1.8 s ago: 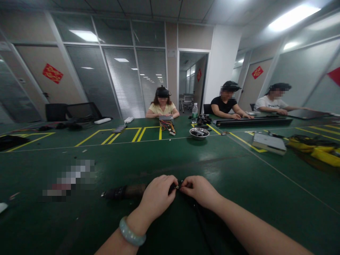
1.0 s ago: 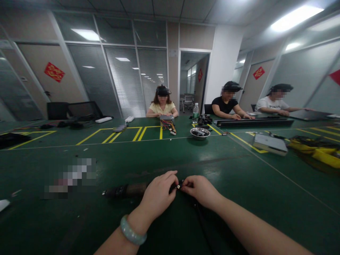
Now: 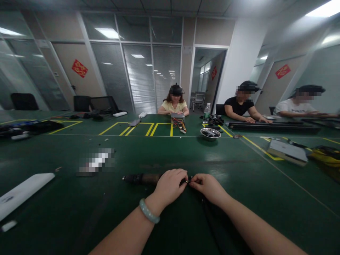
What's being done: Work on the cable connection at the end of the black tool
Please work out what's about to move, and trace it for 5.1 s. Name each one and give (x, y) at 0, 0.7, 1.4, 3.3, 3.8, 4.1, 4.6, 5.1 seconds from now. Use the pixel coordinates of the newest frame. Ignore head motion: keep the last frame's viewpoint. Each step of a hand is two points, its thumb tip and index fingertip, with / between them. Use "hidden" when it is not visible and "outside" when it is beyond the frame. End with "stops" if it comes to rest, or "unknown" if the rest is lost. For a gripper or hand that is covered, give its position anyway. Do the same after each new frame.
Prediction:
black corded electric screwdriver: (157, 179) (158, 183) (155, 182) hidden hidden hidden (250, 176) (163, 181)
left hand: (173, 184)/(175, 183) (173, 186)/(175, 185) (167, 174)/(170, 165) (167, 183)/(170, 177) (168, 182)/(170, 176) (168, 179)/(169, 174) (169, 177)/(170, 170) (169, 174)/(170, 176)
right hand: (179, 185)/(179, 187) (177, 184)/(179, 186) (181, 178)/(181, 179) unknown

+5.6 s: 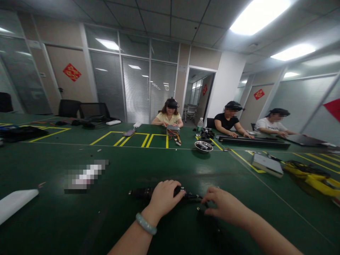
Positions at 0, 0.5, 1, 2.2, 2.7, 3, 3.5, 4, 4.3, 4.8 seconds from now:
black corded electric screwdriver: (161, 193) (162, 198) (161, 206) (157, 192) stops
left hand: (173, 192)/(169, 188) (175, 205)/(173, 188) (173, 213)/(176, 202) (173, 198)/(174, 195) (174, 199)/(174, 196) (175, 199)/(174, 196) (174, 198)/(175, 198) (173, 198)/(174, 197) (173, 196)/(174, 196) (174, 196)/(175, 195)
right hand: (194, 214)/(191, 206) (196, 224)/(196, 223) (189, 219)/(186, 216) (181, 195)/(180, 195) (183, 197)/(181, 196) (182, 198)/(180, 197) (180, 199)/(177, 198) (180, 199)/(178, 199) (180, 198)/(178, 198) (180, 195)/(178, 195)

